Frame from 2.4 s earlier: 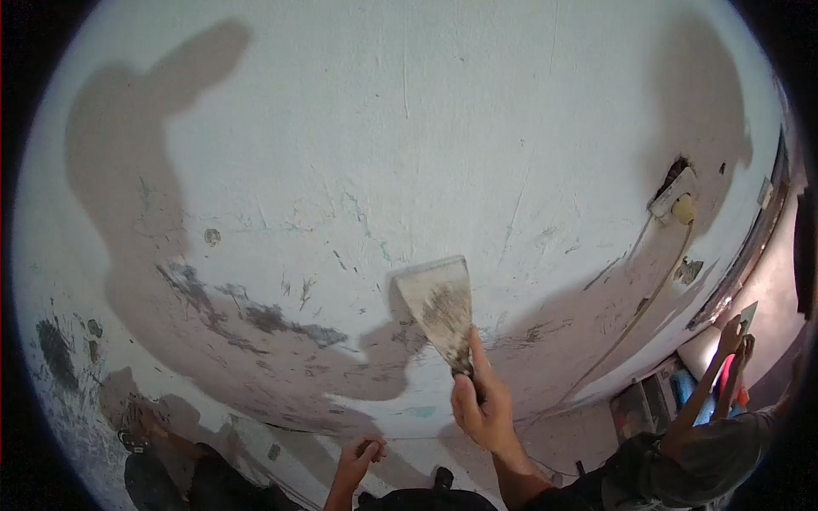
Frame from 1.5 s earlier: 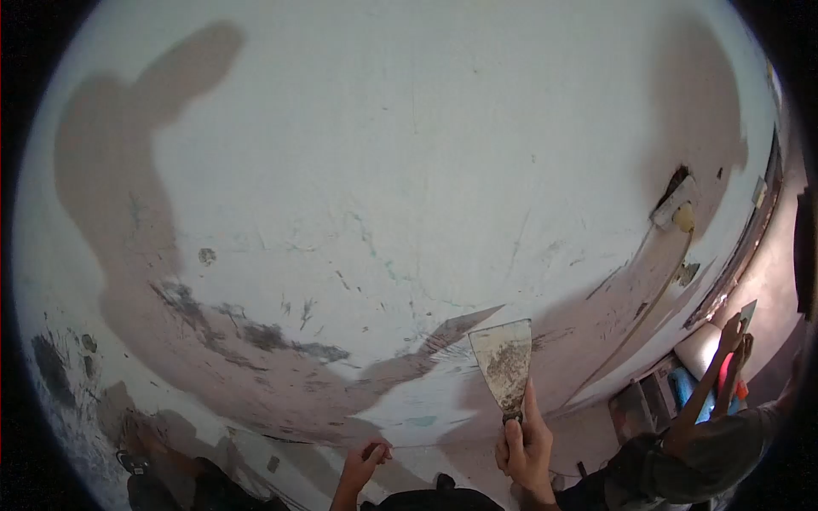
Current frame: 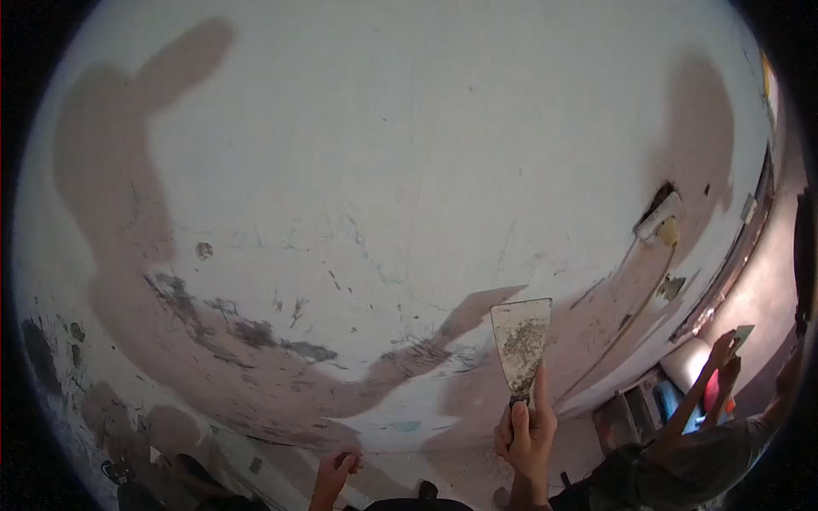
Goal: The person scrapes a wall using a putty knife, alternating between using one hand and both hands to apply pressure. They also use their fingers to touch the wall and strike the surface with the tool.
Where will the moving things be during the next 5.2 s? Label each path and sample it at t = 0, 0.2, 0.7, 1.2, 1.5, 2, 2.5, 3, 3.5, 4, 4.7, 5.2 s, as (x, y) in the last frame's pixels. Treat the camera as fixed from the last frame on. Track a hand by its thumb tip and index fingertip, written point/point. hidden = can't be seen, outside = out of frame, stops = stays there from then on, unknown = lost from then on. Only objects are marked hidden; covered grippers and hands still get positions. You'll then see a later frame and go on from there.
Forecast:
metal putty knife with black handle: (520, 369) (539, 378) (528, 372) (528, 370) (518, 356) (518, 358) (502, 355) (513, 326) (519, 369) (534, 365) (519, 354) (515, 351)
left hand: (353, 456)/(360, 457) (367, 452)/(375, 455) (375, 454)/(379, 458) (374, 454)/(380, 457) (369, 455)/(374, 459) (378, 456)/(383, 459) (375, 460)/(381, 463) (361, 460)/(366, 460) (346, 457)/(352, 458) (347, 456)/(353, 459) (343, 457)/(348, 461) (365, 458)/(371, 461)
right hand: (524, 401)/(538, 365) (541, 408)/(553, 375) (533, 409)/(544, 373) (531, 406)/(542, 370) (521, 396)/(535, 360) (522, 400)/(537, 360) (504, 402)/(525, 358) (518, 378)/(535, 333) (517, 402)/(533, 367) (530, 401)/(544, 365) (525, 393)/(539, 356) (518, 397)/(539, 358)

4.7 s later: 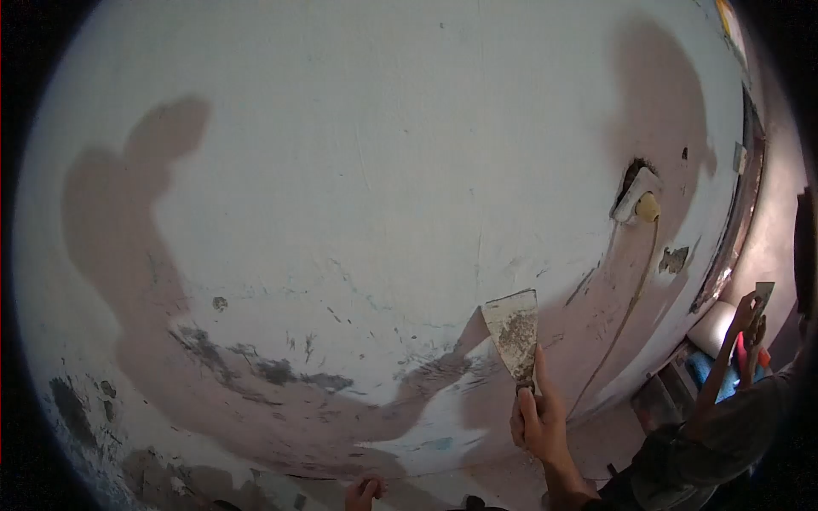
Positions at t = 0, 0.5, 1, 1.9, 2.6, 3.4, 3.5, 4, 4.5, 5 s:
metal putty knife with black handle: (519, 356) (515, 355) (513, 366) (516, 357) (488, 372) (495, 431) (511, 432) (557, 352) (543, 347) (533, 346)
left hand: (375, 477)/(381, 481) (395, 476)/(402, 479) (385, 478)/(391, 480) (399, 475)/(405, 479) (381, 476)/(388, 476) (444, 437)/(458, 446) (454, 440)/(469, 454) (432, 464)/(444, 471) (406, 467)/(418, 474) (400, 467)/(413, 473)
right hand: (529, 393)/(540, 356) (524, 398)/(540, 358) (522, 407)/(537, 365) (523, 392)/(536, 349) (513, 407)/(512, 370) (543, 424)/(535, 403) (566, 418)/(545, 405) (660, 340)/(615, 363) (637, 343)/(609, 374) (638, 344)/(607, 376)

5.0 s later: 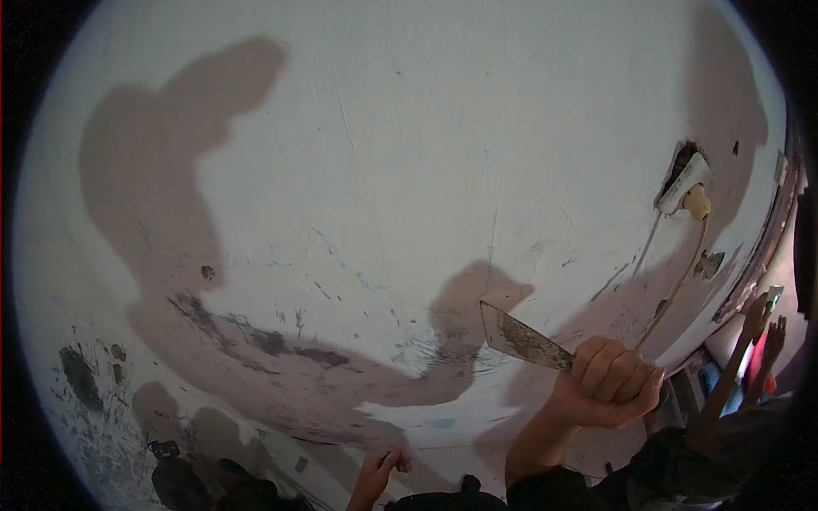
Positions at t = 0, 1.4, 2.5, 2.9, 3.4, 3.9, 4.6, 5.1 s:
metal putty knife with black handle: (547, 353) (549, 367) (539, 358) (544, 364) (558, 373) (526, 371) (540, 372) (546, 370)
left hand: (392, 451)/(404, 458) (397, 454)/(410, 462) (392, 453)/(404, 463) (393, 457)/(405, 465) (359, 458)/(368, 462) (269, 510)/(245, 505) (328, 484)/(319, 477) (351, 485)/(353, 481)
right hand: (667, 373)/(624, 401) (661, 388)/(621, 411) (658, 378)/(619, 403) (650, 378)/(616, 402) (660, 387)/(624, 411) (639, 399)/(602, 420) (653, 397)/(616, 416) (638, 387)/(603, 407)

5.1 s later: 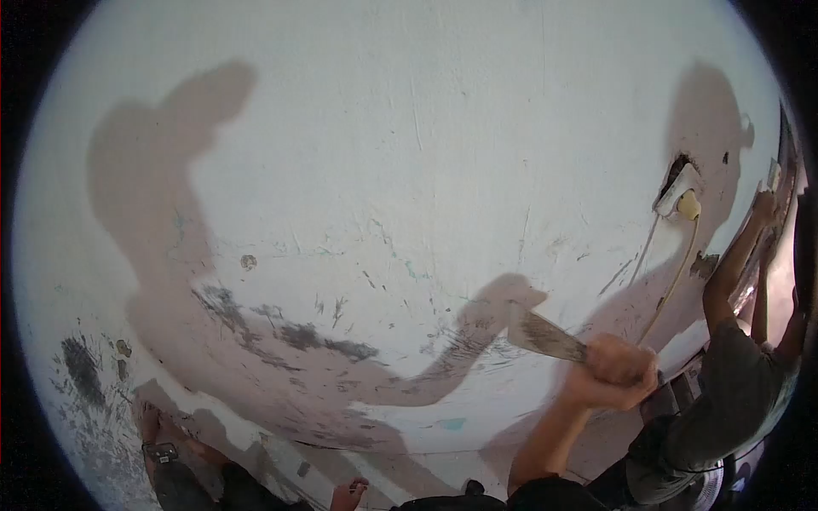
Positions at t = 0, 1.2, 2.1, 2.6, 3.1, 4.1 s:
metal putty knife with black handle: (567, 347) (587, 355) (582, 356) (576, 344) (571, 346) (561, 349)
left hand: (365, 484)/(366, 481) (375, 478)/(378, 477) (377, 475)/(379, 474) (386, 475)/(387, 473) unknown
right hand: (647, 357)/(617, 379) (672, 372)/(638, 392) (656, 368)/(624, 389) (656, 360)/(625, 384) unknown

